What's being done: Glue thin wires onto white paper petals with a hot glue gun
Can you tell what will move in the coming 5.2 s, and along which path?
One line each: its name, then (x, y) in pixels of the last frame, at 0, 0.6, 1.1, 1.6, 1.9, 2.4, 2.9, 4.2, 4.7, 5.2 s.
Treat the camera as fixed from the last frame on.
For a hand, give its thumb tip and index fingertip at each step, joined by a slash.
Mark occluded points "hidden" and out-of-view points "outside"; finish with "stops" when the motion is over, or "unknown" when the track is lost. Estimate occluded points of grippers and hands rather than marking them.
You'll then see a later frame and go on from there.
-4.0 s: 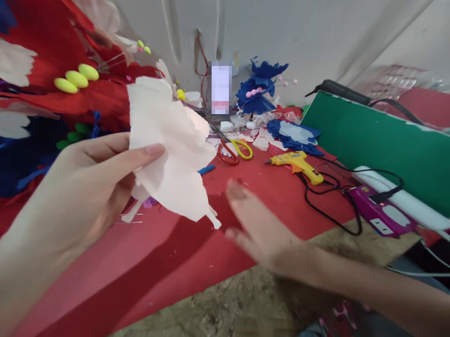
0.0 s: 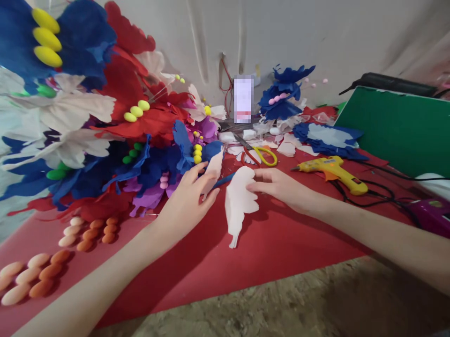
folded white paper cutout stack: (240, 199) (239, 219) (245, 228) (248, 230) (247, 226) (249, 226) (248, 230) (231, 250) (226, 251) (226, 252)
white paper butterfly cutout: (214, 170) (225, 187) stops
left hand: (217, 188)/(221, 179) (224, 193)/(226, 194) (235, 203)/(228, 206) (233, 203)/(235, 211) (231, 200)/(235, 194) (231, 203)/(236, 207) (231, 199)/(239, 201) (184, 265)/(190, 277) (182, 267)/(194, 278) (184, 272)/(196, 285)
right hand: (245, 189)/(241, 189) (245, 203)/(238, 201) (245, 210)/(248, 210) (242, 200)/(248, 211) (244, 198)/(249, 209) (245, 201)/(247, 206) (246, 201)/(241, 206) (240, 238)/(236, 240) (229, 253)/(233, 239) (229, 250)/(235, 248)

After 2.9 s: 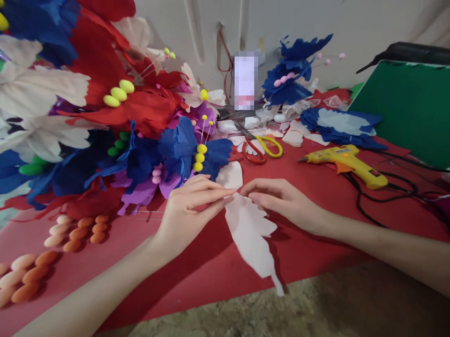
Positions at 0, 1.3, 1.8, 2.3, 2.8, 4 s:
folded white paper cutout stack: (250, 232) (230, 253) (225, 254) (225, 255) (232, 250) (245, 222)
white paper petal cutout: hidden hidden hidden hidden (252, 205) (259, 171)
left hand: (230, 197)/(239, 199) (177, 272)/(182, 288) (174, 274)/(187, 288) (176, 280)/(189, 296) (175, 273)/(191, 298) (220, 204)/(221, 195)
right hand: (248, 199)/(242, 204) (240, 239)/(237, 240) (229, 255)/(233, 239) (228, 251)/(235, 250) (250, 195)/(255, 197) (267, 160)/(274, 163)

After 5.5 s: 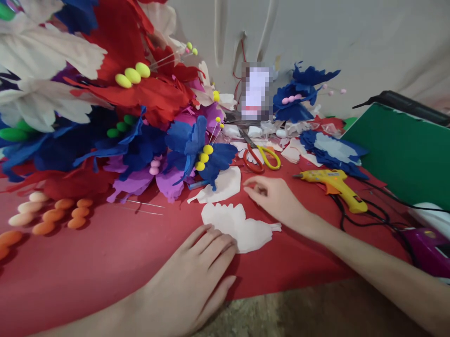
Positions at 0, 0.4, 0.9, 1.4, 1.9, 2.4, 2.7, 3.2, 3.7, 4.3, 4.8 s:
white paper butterfly cutout: (222, 186) (228, 180) (250, 200) (242, 212) (241, 213) (255, 199) (258, 200) (256, 210) (302, 182) (241, 212) (238, 216)
left hand: (235, 274)/(239, 255) (233, 273)/(240, 256) (230, 188)/(264, 209) (238, 208)/(239, 222) (237, 205)/(244, 218) (246, 221)/(243, 217) (247, 214)/(240, 203) (251, 224)/(247, 219) (227, 190)/(244, 196) (231, 200)/(244, 199) (224, 199)/(242, 203)
right hand: (245, 192)/(244, 194) (238, 171)/(245, 174) (266, 218)/(264, 226) (246, 249)/(242, 246) (253, 230)/(257, 236) (292, 184)/(284, 186) (292, 182)/(285, 188) (292, 182)/(286, 188) (306, 207)/(286, 198) (255, 242)/(250, 247) (249, 275)/(250, 253)

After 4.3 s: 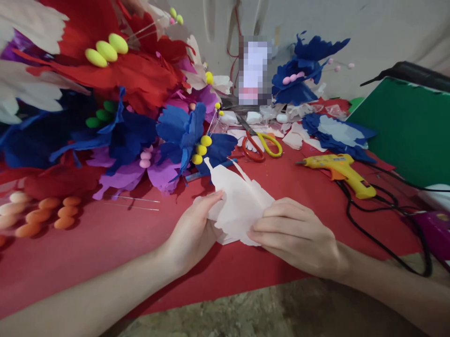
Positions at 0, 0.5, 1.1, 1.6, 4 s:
left hand: (229, 191)/(244, 190) (222, 190)/(242, 194) (222, 189)/(241, 189) (224, 186)/(234, 197) unknown
right hand: (257, 235)/(251, 240) (251, 271)/(253, 247) (251, 259)/(250, 249) (270, 219)/(270, 226) (269, 192)/(259, 200)

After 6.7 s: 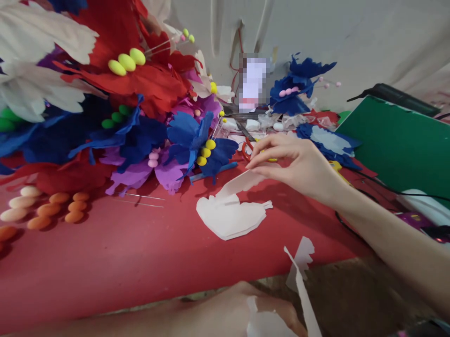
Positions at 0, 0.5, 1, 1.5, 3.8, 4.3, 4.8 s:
white paper butterfly cutout: hidden (293, 304) (288, 308) (245, 235) (331, 134) (340, 138) (340, 138)
white paper wing cutout: (238, 185) (240, 174) (225, 178) hidden (219, 215) stops
right hand: (252, 169)/(249, 174) (258, 177)/(248, 182) (237, 204)/(222, 200) (294, 186)/(272, 204) (323, 127)/(325, 128) (227, 206)/(216, 199) (230, 205)/(229, 205)

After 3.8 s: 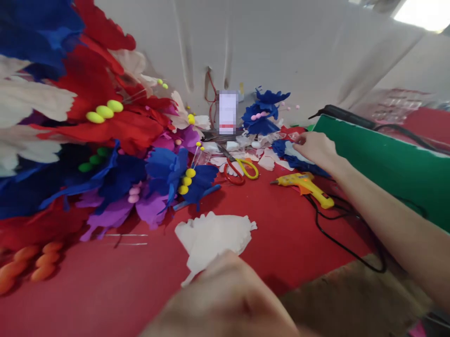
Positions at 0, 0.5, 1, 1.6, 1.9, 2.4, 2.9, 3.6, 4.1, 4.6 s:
white paper wing cutout: (207, 242) (207, 242) (205, 247) (253, 187) (232, 199) (236, 199) (219, 164) stops
small blue butterfly with yellow beads: (184, 181) (184, 181) (184, 181) (184, 181) (184, 181) (184, 181) (181, 187) (180, 163) (197, 166) (179, 162)
blue pen: (198, 197) (198, 197) (198, 197) (198, 197) (198, 197) (196, 202) (201, 208) stops
right hand: (291, 144)/(294, 144) (212, 232)/(201, 226) (214, 232)/(213, 231) (244, 175)/(235, 180) (214, 189)/(212, 185) (217, 193)/(216, 191) (205, 173)/(208, 179) (192, 148)/(194, 149) (198, 161)/(200, 161) (199, 163)/(207, 162)

